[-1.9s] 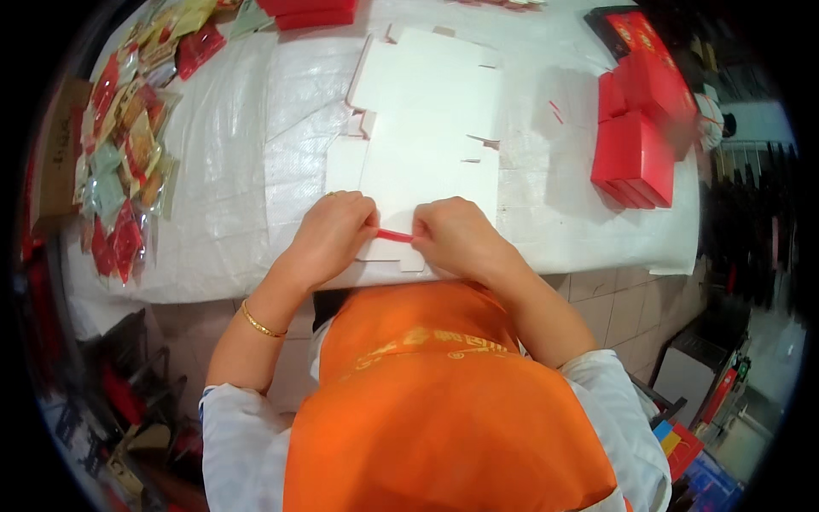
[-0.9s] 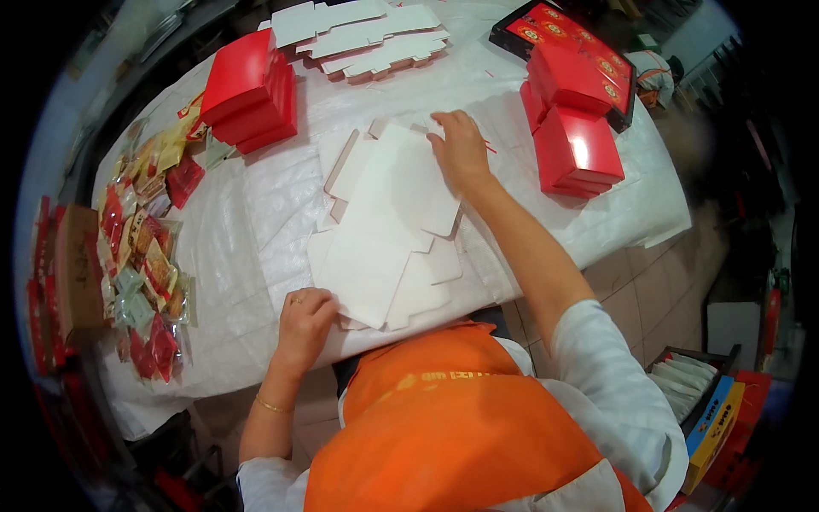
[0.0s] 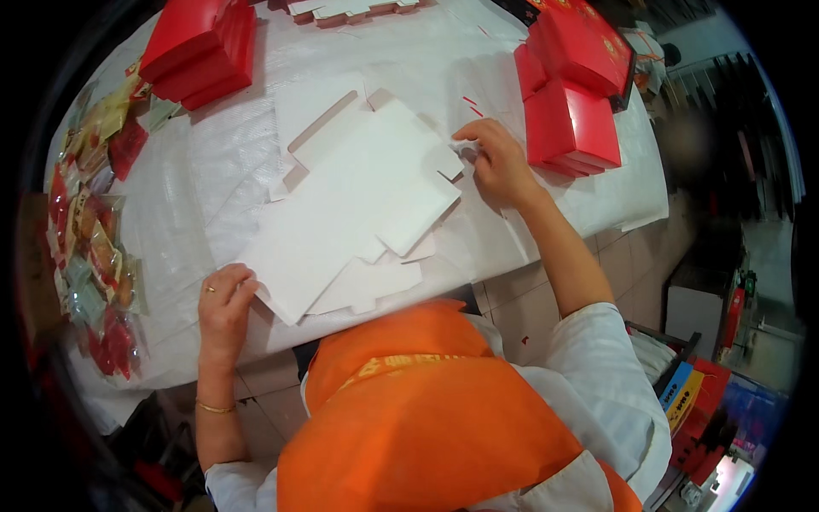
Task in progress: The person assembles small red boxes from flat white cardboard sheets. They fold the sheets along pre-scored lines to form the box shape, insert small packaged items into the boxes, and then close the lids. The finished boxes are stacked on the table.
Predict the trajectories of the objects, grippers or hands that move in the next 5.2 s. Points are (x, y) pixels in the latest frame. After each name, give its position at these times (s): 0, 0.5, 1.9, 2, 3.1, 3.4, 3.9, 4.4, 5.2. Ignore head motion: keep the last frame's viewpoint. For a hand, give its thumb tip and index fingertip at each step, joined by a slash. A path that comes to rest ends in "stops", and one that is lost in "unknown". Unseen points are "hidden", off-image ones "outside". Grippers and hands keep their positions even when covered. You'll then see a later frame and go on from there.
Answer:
red and white cardboard box blank: (358, 198) (336, 206) (304, 210) (302, 211) (286, 216) (292, 210) (292, 211) (283, 256) (353, 238)
left hand: (246, 292)/(249, 285) (347, 276)/(340, 254) (297, 269)/(290, 256) (297, 271)/(291, 257) (239, 296)/(237, 285) (261, 305)/(261, 291) (262, 303)/(261, 290) (208, 248)/(235, 225) (295, 285)/(285, 245)
right hand: (486, 155)/(462, 139) (447, 189)/(442, 185) (390, 190)/(391, 183) (389, 185)/(390, 179) (310, 316)/(291, 283) (320, 333)/(302, 301) (318, 315)/(308, 303) (382, 341)/(365, 342) (388, 206)/(400, 158)

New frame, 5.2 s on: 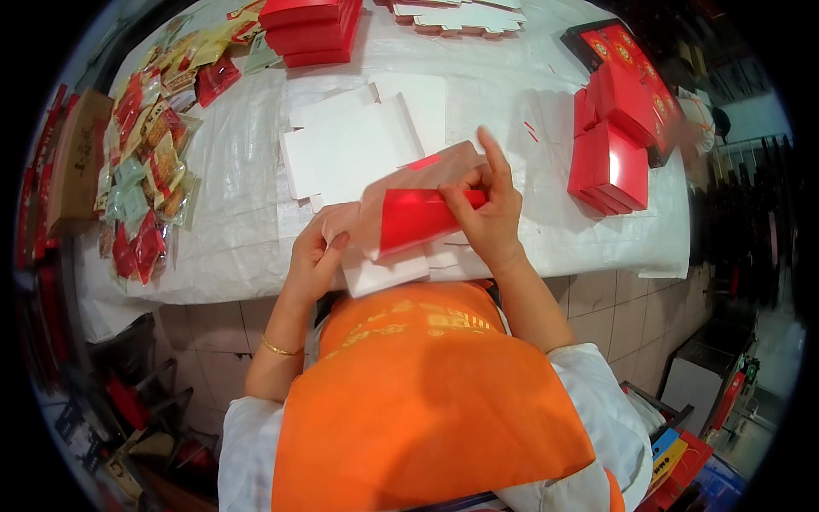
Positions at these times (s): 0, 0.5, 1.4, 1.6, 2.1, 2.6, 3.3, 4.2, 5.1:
red and white cardboard box blank: (409, 207) (408, 207) (426, 239) (426, 239) (414, 250) (412, 254) stops
left hand: (344, 237)/(346, 201) (374, 261)/(357, 226) (410, 243)/(406, 213) (409, 236)/(405, 214) (396, 242)/(391, 224) (400, 255)/(390, 233) (398, 255)/(393, 236) (377, 243)/(399, 248) (371, 236)/(397, 238)
right hand: (446, 187)/(466, 150) (449, 185)/(457, 155) (429, 174)/(418, 160) (431, 182)/(421, 173) (420, 205)/(393, 202) (424, 222)/(392, 217) (432, 235)/(394, 223) stops

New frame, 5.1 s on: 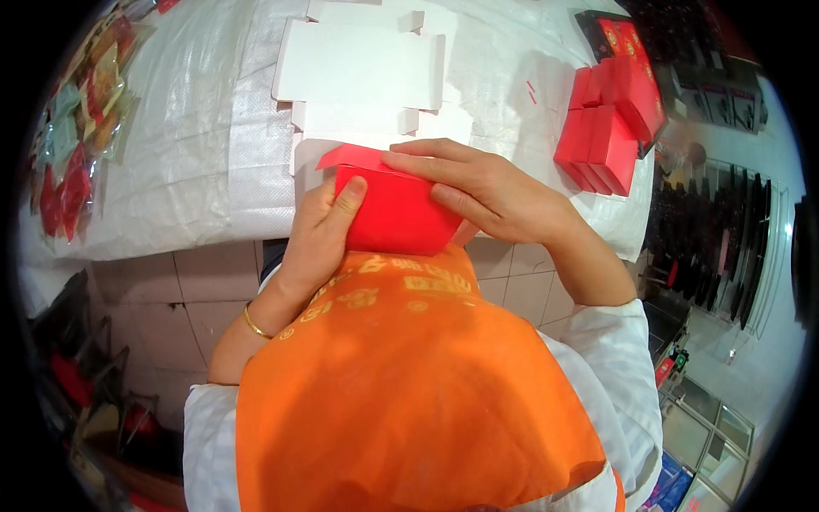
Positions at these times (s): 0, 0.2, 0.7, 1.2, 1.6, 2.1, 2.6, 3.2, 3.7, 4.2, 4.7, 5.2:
red and white cardboard box blank: (397, 205) (395, 203) (414, 199) (355, 136) (380, 164) (394, 196) (408, 219) (412, 225) (413, 220) (399, 225) stops
left hand: (355, 174)/(382, 180) (355, 171)/(380, 178) (384, 154)/(391, 150) (296, 121)/(260, 78) (293, 102)/(312, 107) (335, 114)/(351, 107) (357, 143)/(376, 129) (367, 166)/(388, 151) (381, 173)/(400, 159) (359, 168)/(376, 153) (386, 195)/(395, 166) (403, 203)/(406, 177)
right hand: (437, 187)/(390, 157) (438, 186)/(391, 158) (426, 162)/(379, 119) (429, 115)/(425, 51) (446, 99)/(435, 86) (451, 129)/(435, 113) (472, 155)/(452, 142) (481, 183)/(453, 168) (479, 193)/(450, 172) (457, 173)/(423, 160) (452, 164)/(417, 162) (457, 168)/(414, 156)

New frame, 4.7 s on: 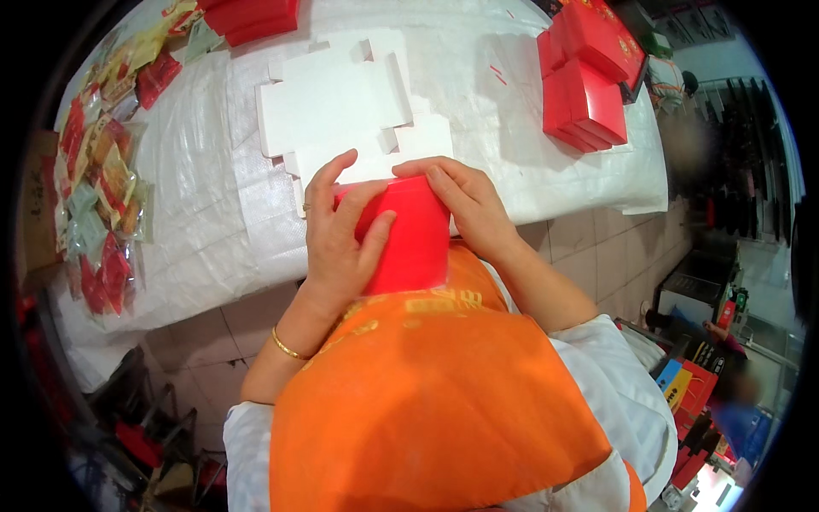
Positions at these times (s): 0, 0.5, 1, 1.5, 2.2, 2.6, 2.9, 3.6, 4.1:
red and white cardboard box blank: (402, 237) (403, 233) (400, 242) (387, 231) (175, 248) (214, 286) (236, 246) (345, 245) (365, 248)
yellow snack packet with red stripe: (113, 180) (113, 180) (113, 180) (113, 180) (113, 180) (121, 189) (90, 166) (262, 225) (320, 235)
left hand: (381, 214)/(379, 186) (396, 216)/(390, 193) (410, 194)/(410, 182) (343, 205)/(329, 164) (183, 281)/(175, 269) (220, 309)/(194, 310) (232, 264)/(203, 247) (333, 253)/(288, 209) (282, 251)/(312, 235)
right hand: (429, 168)/(401, 177) (435, 170)/(396, 172) (428, 174)/(398, 176) (433, 185)/(406, 174) (227, 197)/(216, 175) (125, 178)/(135, 159) (145, 141)/(151, 126) (346, 219)/(350, 205) (419, 178)/(406, 172)

